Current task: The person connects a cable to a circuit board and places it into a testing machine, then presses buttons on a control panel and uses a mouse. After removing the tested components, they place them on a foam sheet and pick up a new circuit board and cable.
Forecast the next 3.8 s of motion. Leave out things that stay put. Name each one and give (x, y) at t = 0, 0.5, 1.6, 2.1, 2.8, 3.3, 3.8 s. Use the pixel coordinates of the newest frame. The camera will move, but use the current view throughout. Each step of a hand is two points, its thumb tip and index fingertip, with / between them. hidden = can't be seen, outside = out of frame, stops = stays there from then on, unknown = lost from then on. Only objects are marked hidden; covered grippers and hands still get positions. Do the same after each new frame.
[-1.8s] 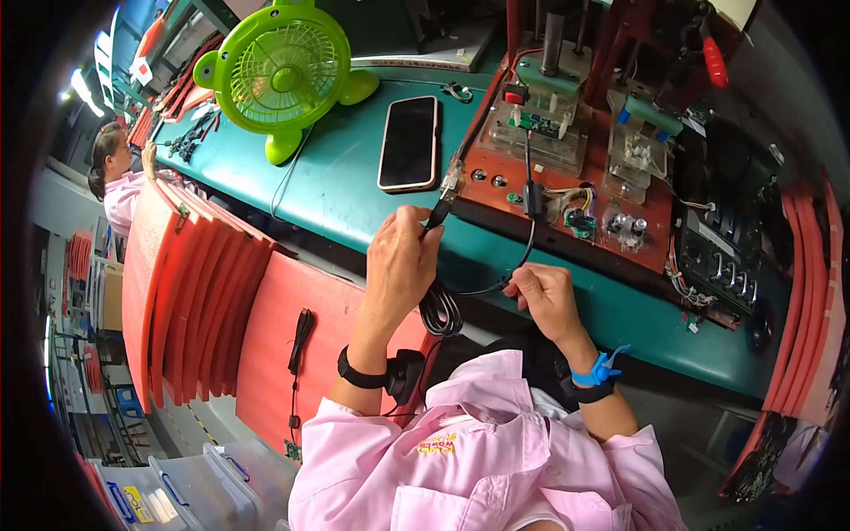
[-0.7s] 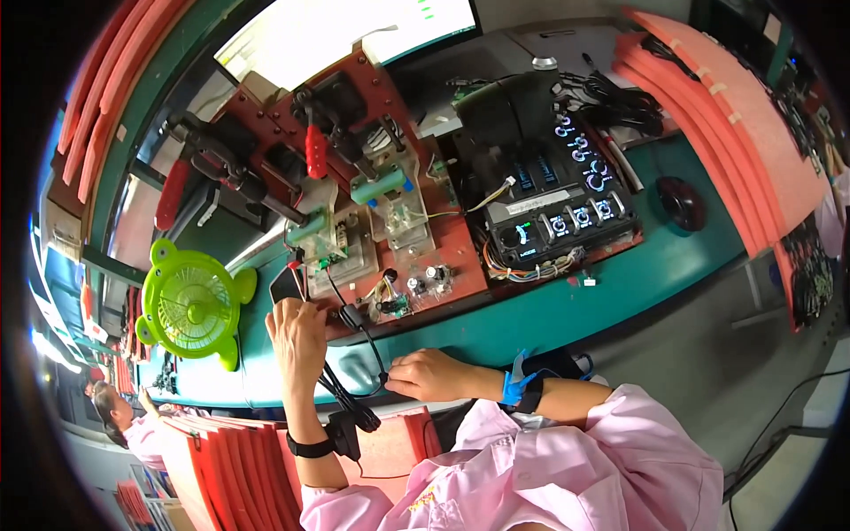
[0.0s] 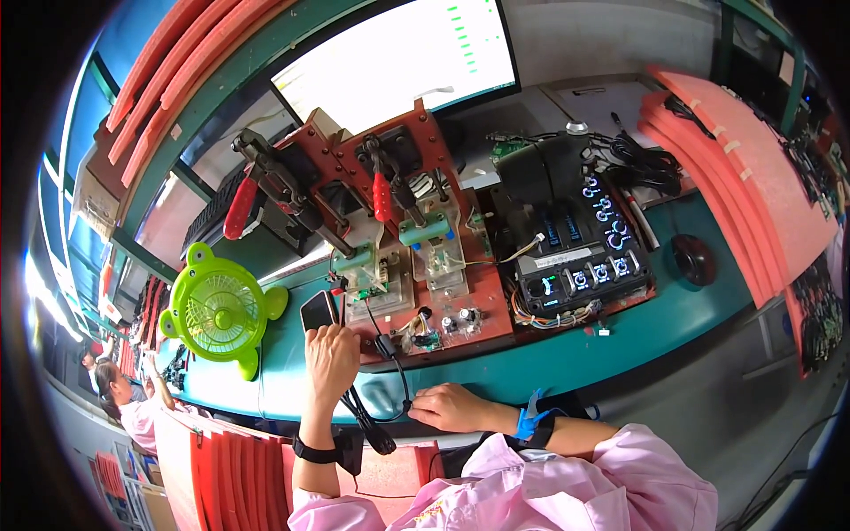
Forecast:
coiled black USB cable with small circuit board: (365, 422) (365, 422) (350, 397) stops
left hand: (354, 341)/(351, 344) (367, 342)/(365, 340) (381, 361)/(372, 344) (380, 358)/(386, 332) (401, 353)/(406, 329) (426, 338)/(427, 325) (423, 344)/(417, 328)
right hand: (412, 417)/(421, 414) (416, 419)/(420, 415) (417, 410)/(423, 403) (401, 412)/(386, 369) (433, 375)/(425, 348) (461, 390)/(465, 386) (459, 389)/(456, 381)

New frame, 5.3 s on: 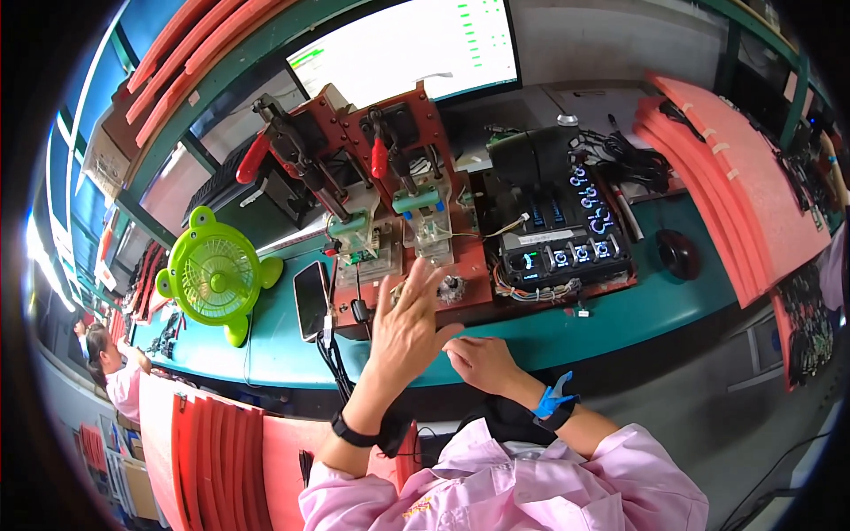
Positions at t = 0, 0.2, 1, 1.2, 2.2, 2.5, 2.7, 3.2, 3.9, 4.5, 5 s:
left hand: (452, 326)/(433, 285) (451, 310)/(431, 270) (461, 313)/(455, 269) (427, 310)/(420, 280) (448, 292)/(445, 279) (446, 282)/(441, 271) (453, 286)/(447, 276) (473, 384)/(460, 380) (511, 367)/(493, 369) (511, 372)/(497, 369) (505, 368)/(492, 368)
right hand: (452, 354)/(451, 350) (451, 355)/(450, 353) (448, 363)/(445, 358) (448, 365)/(445, 360) (450, 367)/(447, 359) (449, 365)/(446, 359) (450, 362)/(446, 356) (507, 345)/(512, 342) (530, 265)/(537, 259) (585, 269)/(593, 262) (597, 251)/(603, 242)

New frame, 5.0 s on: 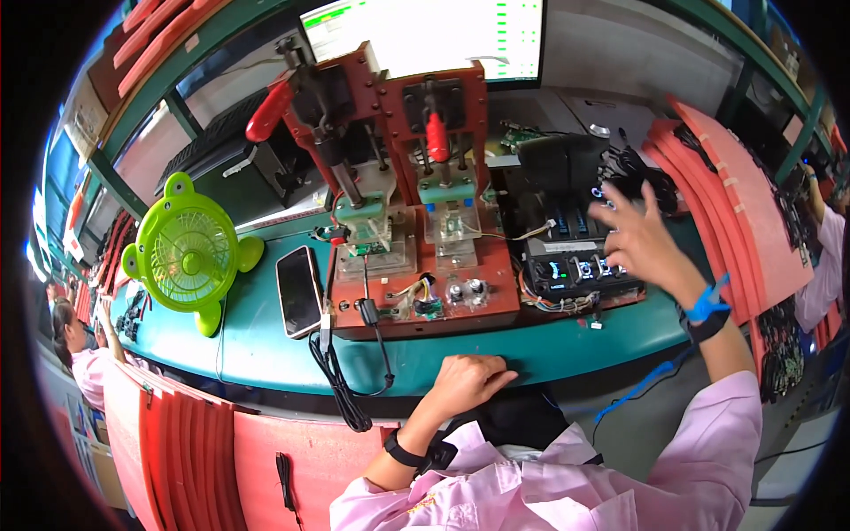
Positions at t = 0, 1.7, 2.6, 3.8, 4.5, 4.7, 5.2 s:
right hand: (614, 264)/(620, 255) (620, 226)/(621, 222) (609, 201)/(608, 203) (651, 88)/(657, 73) (490, 129)/(520, 128) (492, 136)/(523, 131) (537, 190)/(510, 123)

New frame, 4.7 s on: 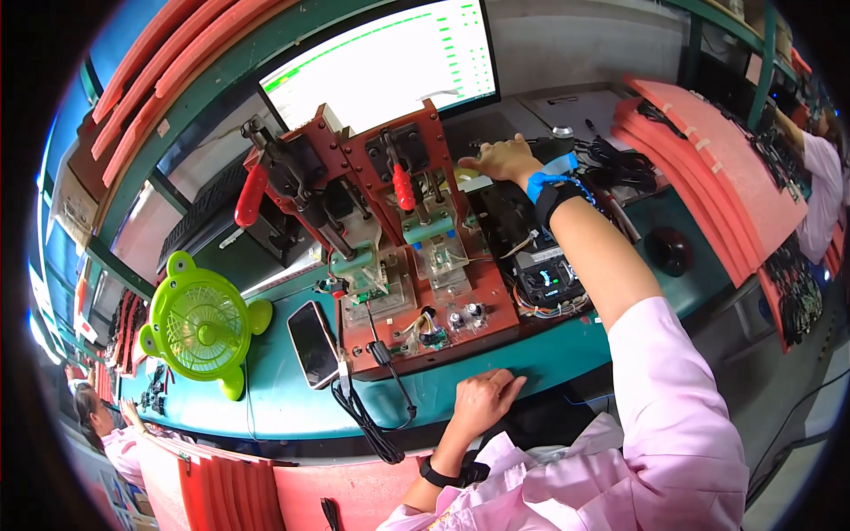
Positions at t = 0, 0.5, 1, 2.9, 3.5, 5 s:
right hand: (462, 163)/(491, 151) (515, 206)/(475, 148) (554, 247)/(548, 181) (451, 166)/(479, 166) (478, 128)/(486, 139) (663, 247)/(665, 234)

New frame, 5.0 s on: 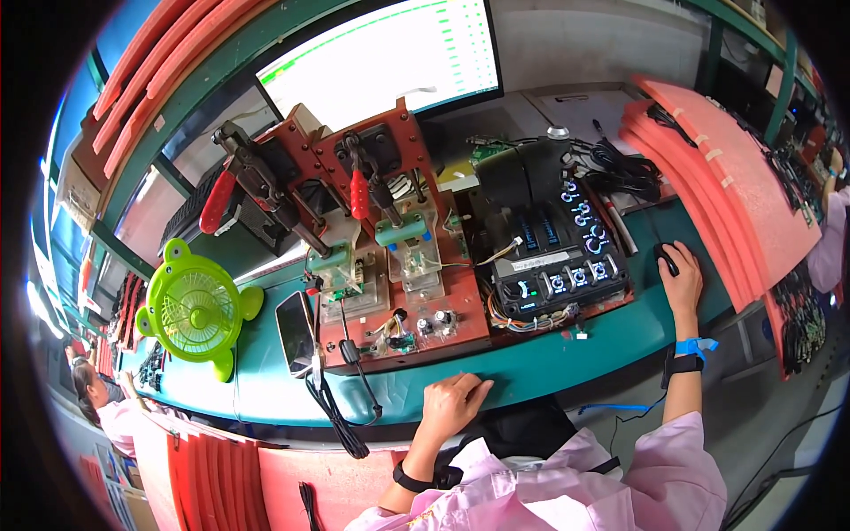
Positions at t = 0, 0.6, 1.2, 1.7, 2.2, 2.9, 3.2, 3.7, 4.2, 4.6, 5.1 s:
black computer mouse: (671, 262) (673, 261) (675, 260) (676, 260) (686, 254) (688, 256) (689, 257) (693, 263) stops
bunch of black cables with green circuit boards: (619, 169) (619, 169) (619, 169) (619, 169) (619, 169) (619, 169) (619, 169) (619, 169) (619, 169) (549, 150) (578, 153)
left hand: (491, 384)/(476, 391) (490, 383)/(475, 390) (489, 384)/(474, 390) (489, 385)/(473, 391) (482, 384)/(468, 391) (479, 386)/(465, 393) (482, 385)/(468, 392) (479, 384)/(466, 391) (482, 397)/(469, 403) (482, 413)/(469, 417) (475, 404)/(466, 408)
right hand: (664, 261)/(668, 247) (668, 261)/(671, 247) (669, 259)/(674, 246) (670, 258)/(676, 245) (680, 254)/(687, 242) (630, 250)/(631, 216) (676, 267)/(688, 241) (626, 243)/(633, 229) (652, 157)/(655, 150) (567, 163)/(556, 135) (546, 138)/(545, 133)

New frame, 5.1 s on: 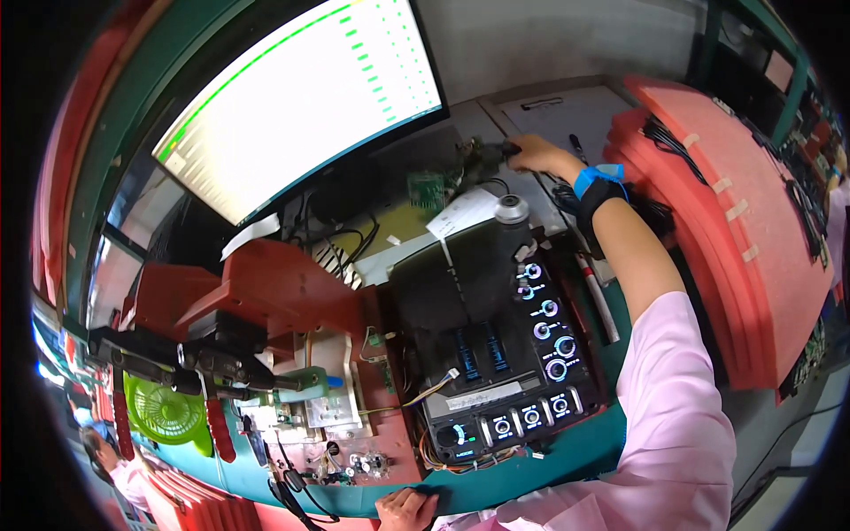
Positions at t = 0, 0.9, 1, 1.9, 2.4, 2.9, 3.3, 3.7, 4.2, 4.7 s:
black computer mouse: (690, 344) (690, 344) (690, 344) (673, 353) (702, 337) (676, 353) stops
bunch of black cables with green circuit boards: (551, 186) (597, 186) stops
left hand: (434, 496)/(426, 501) (434, 491)/(420, 500) (438, 486)/(423, 496) (444, 483)/(430, 491) (440, 479)/(427, 488) (437, 481)/(424, 491) (433, 485)/(421, 494) (454, 445)/(442, 442) (525, 230)/(522, 222) (597, 236)/(590, 211)
right hand: (509, 167)/(508, 157) (582, 98)/(583, 91) (636, 114)/(638, 107) (668, 343)/(676, 322) (699, 313)/(706, 293) (685, 218)/(683, 200) (642, 292)/(639, 274) (554, 229)/(548, 220) (542, 208)/(539, 199) (647, 142)/(639, 123)

